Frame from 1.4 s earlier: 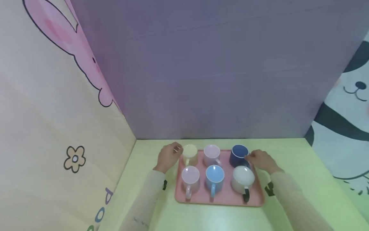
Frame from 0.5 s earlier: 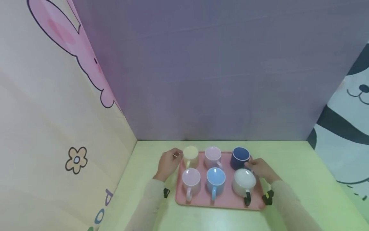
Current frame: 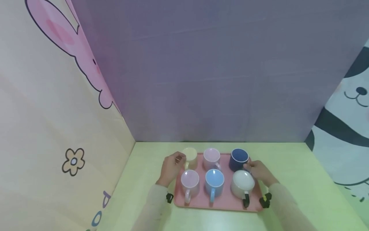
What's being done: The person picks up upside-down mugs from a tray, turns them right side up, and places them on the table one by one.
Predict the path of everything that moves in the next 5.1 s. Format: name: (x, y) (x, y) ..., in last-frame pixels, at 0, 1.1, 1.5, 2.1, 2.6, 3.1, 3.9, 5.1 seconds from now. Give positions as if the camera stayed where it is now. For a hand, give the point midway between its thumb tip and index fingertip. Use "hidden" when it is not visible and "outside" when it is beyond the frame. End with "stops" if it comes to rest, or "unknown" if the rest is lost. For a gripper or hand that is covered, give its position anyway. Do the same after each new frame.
dark blue mug: (239, 160) (238, 158) (236, 150) (231, 145) (226, 144) (220, 144) (217, 145) (211, 147)
left hand: (187, 157) (189, 161) (192, 162) (197, 163) (201, 163) (212, 162) (213, 159) (208, 158)
right hand: (245, 168) (245, 164) (243, 159) (240, 153) (236, 153) (230, 155) (227, 157) (217, 161)

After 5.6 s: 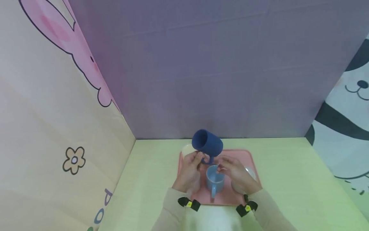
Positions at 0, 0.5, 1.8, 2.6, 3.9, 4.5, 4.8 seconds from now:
dark blue mug: (208, 144) (194, 142) (169, 150) stops
left hand: (206, 155) (193, 154) (171, 157) (172, 159) (170, 160) (176, 165) (178, 164)
right hand: (216, 160) (226, 153) (235, 157) (230, 153) (219, 160) stops

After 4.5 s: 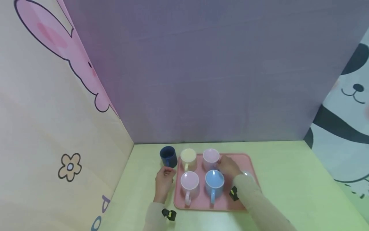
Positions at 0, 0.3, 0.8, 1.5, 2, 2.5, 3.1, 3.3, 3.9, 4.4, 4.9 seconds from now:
pink mug: (211, 159) (211, 159) (210, 158) (211, 155) (213, 146) (209, 143) (207, 142) (206, 142) (204, 143) (203, 146) (202, 147)
left hand: (175, 170) (176, 169) (176, 171) (177, 171) (179, 167) (188, 165) (198, 163) (201, 161) stops
right hand: (217, 167) (217, 167) (218, 165) (219, 159) (222, 154) (221, 150) (219, 150) (219, 150) (217, 153) (215, 157) (209, 161)

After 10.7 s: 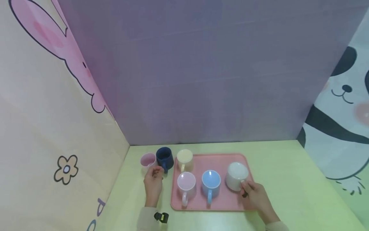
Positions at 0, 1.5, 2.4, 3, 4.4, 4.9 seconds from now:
white mug with black handle: (237, 176) (229, 156) (220, 156) (219, 157) (169, 158) (162, 168)
left hand: (163, 169) (194, 167) (219, 172) (216, 173) (170, 173) (163, 181)
right hand: (242, 185) (238, 167) (232, 168) (228, 173) (238, 174) (240, 175)

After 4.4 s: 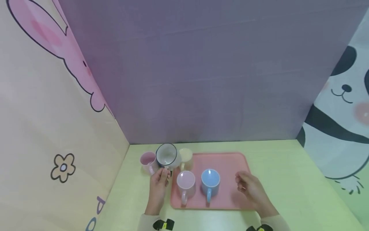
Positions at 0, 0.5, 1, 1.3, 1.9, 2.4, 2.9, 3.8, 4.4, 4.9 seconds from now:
white mug with black handle: (168, 157) (162, 167) (160, 171) (159, 173) (159, 177) (157, 176) stops
left hand: (170, 172) (163, 179) (161, 183) (160, 186) (159, 189) (158, 187) (157, 184) (183, 166) (184, 166) (186, 164)
right hand: (237, 173) (239, 174) (240, 177) (239, 177) (240, 179) (240, 179) (241, 180) (240, 179) (234, 174) (233, 171)

